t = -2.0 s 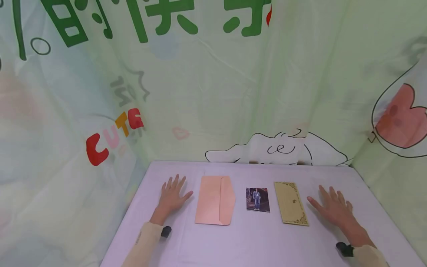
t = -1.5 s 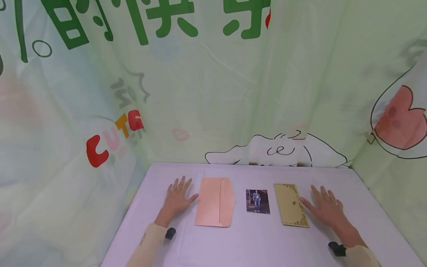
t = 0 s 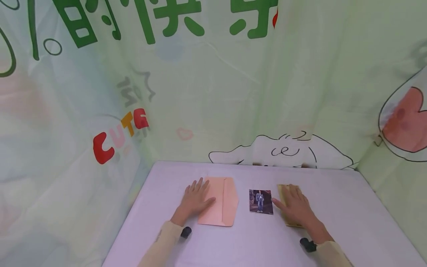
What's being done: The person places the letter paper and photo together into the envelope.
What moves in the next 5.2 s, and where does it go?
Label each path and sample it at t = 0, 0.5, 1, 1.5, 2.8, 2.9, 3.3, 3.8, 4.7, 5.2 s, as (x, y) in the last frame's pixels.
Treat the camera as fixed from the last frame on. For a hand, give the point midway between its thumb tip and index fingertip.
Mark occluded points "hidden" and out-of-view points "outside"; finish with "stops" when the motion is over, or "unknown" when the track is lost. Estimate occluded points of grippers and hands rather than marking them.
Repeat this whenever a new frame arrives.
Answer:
right hand: (287, 192) (276, 191) (264, 190) (247, 195) unknown

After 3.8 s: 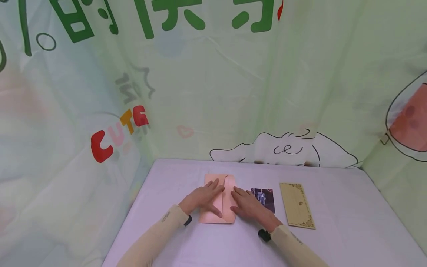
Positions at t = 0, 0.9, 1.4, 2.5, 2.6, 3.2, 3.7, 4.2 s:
small photo: (264, 200) (264, 200) (264, 200) (262, 200) (262, 200) (262, 201) (257, 200) (250, 199)
right hand: (241, 199) (248, 198) (260, 194) (278, 196) (278, 195) (280, 192) (277, 192) (270, 191)

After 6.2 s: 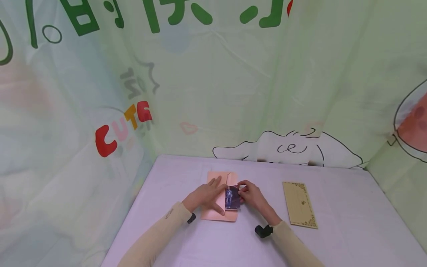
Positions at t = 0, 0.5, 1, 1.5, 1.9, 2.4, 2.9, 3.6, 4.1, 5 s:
right hand: (248, 189) (242, 189) (238, 190) (235, 190) (236, 191) (250, 191) (273, 193) (297, 194) (306, 196) (320, 194)

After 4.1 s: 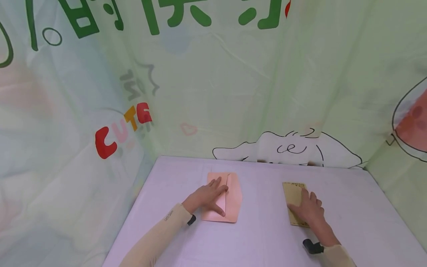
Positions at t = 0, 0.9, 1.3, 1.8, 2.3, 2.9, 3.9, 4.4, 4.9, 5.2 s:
tan folded letter paper: (298, 204) (300, 206) (295, 205) (282, 201) (275, 201) (267, 201) (258, 199) (251, 198) (244, 197) (238, 196)
right hand: (306, 196) (320, 194) (317, 196) (303, 192) (295, 191) (286, 192) (277, 190) (270, 188) (262, 187) (259, 186)

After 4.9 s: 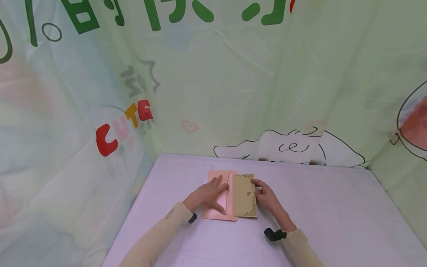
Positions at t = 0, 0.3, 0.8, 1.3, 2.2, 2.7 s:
tan folded letter paper: (245, 196) (239, 195) (237, 195) (235, 194) (229, 196) hidden
right hand: (263, 186) (260, 185) (258, 185) (253, 185) (242, 187) (237, 187)

